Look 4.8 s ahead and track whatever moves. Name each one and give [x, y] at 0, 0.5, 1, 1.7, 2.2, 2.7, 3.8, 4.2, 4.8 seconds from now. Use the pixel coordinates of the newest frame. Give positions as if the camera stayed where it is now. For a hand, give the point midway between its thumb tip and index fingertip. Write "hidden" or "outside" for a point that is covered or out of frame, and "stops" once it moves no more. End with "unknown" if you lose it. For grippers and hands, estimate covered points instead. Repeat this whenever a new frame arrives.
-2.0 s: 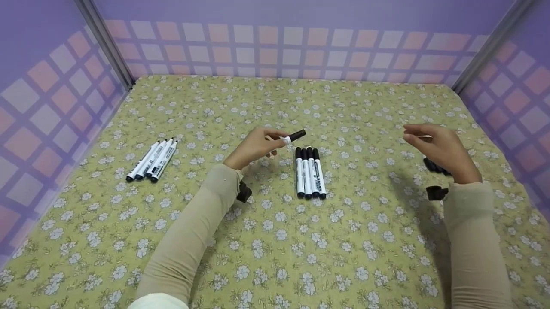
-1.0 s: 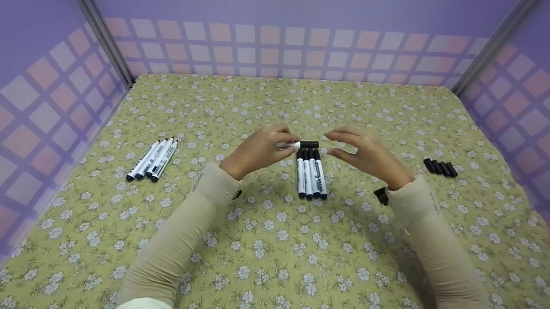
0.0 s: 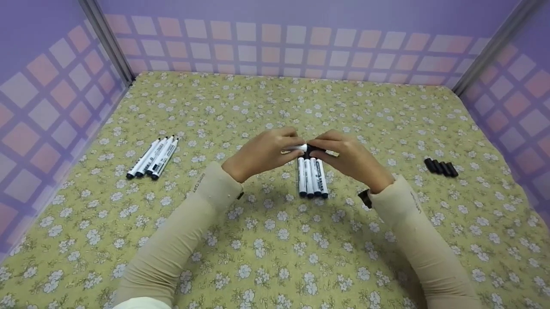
white marker body: [294, 149] [300, 150] [302, 150] [292, 141] [256, 129] [218, 126] [151, 139] [140, 149] [139, 156]
black marker cap: [315, 149] [314, 149] [315, 149] [322, 144] [326, 147] [329, 147] [338, 149] [338, 152] [336, 155]
left hand: [301, 147] [305, 147] [304, 147] [290, 140] [257, 128] [219, 122] [151, 137] [141, 144] [141, 147]
right hand: [307, 147] [308, 148] [310, 148] [317, 143] [320, 146] [325, 147] [331, 149] [332, 151] [331, 155]

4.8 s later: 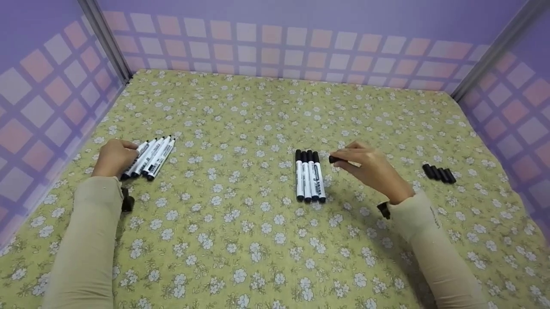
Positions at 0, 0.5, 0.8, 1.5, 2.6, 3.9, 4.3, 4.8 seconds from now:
black marker cap: [334, 159] [339, 156] [342, 154] [371, 140] [431, 143] [454, 175] [455, 176] [457, 178]
left hand: [137, 147] [139, 143] [147, 134] [209, 128] [288, 150] [299, 156] stops
right hand: [330, 159] [332, 156] [335, 154] [365, 139] [426, 142] [450, 165] [451, 169] [451, 171]

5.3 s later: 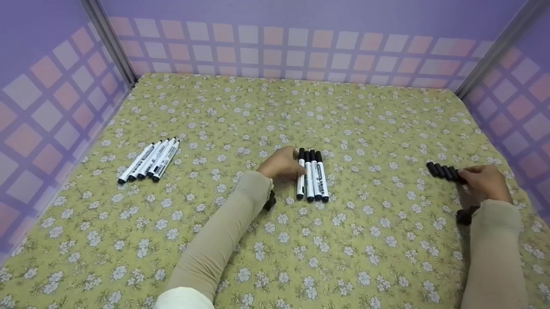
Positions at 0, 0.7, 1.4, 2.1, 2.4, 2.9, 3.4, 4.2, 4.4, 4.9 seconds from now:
white marker body: [301, 177] [297, 170] [295, 140] [297, 141] stops
black marker cap: [302, 154] [307, 145] [313, 129] [319, 139] [317, 143] [314, 146] [311, 146] [312, 146] [312, 145] [316, 144]
left hand: [299, 166] [293, 159] [297, 136] [301, 139] [299, 142] [298, 142] [298, 143] [301, 144] [301, 144] [295, 142]
right hand: [457, 166] [453, 148] [420, 128] [356, 134] [330, 142] [308, 148] [308, 147] [310, 147] [310, 147] [314, 144]

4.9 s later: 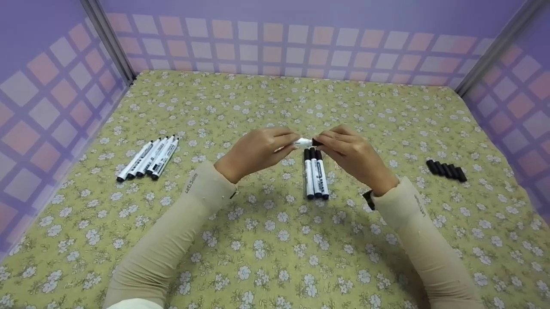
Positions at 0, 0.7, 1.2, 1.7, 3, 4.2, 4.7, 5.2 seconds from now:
white marker body: [299, 142] [268, 126] [220, 114] [175, 116] [136, 149] [133, 157] [130, 159] [126, 162]
black marker cap: [316, 142] [319, 141] [323, 141] [324, 141] [328, 146] [334, 145] [352, 138] hidden
left hand: [295, 140] [265, 126] [224, 111] [178, 113] [135, 145] [131, 144] [154, 130] unknown
right hand: [314, 142] [317, 141] [320, 142] [321, 142] [323, 147] [331, 145] [348, 137] unknown

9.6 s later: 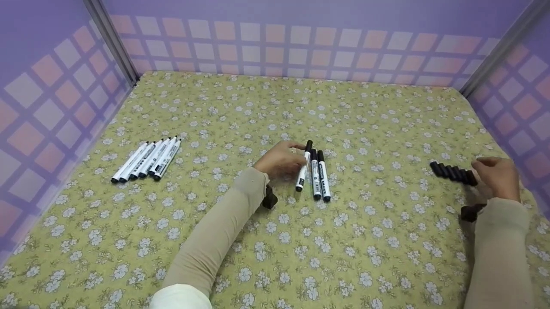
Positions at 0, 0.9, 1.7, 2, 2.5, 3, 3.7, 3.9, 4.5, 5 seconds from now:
white marker body: [303, 170] [296, 140] [294, 139] [299, 142] [301, 144] [304, 145] [305, 148] [306, 148] [307, 146] [298, 140]
black marker cap: [308, 146] [313, 131] [313, 138] [318, 142] [318, 144] [315, 145] [316, 148] [316, 148] [320, 146] [326, 144]
left hand: [303, 153] [300, 133] [298, 137] [301, 140] [302, 141] [304, 142] [304, 144] [305, 144] [303, 145] [293, 139]
right hand: [470, 156] [437, 120] [359, 125] [330, 136] [311, 144] [310, 146] [310, 149] [310, 149] [315, 147] [320, 144]

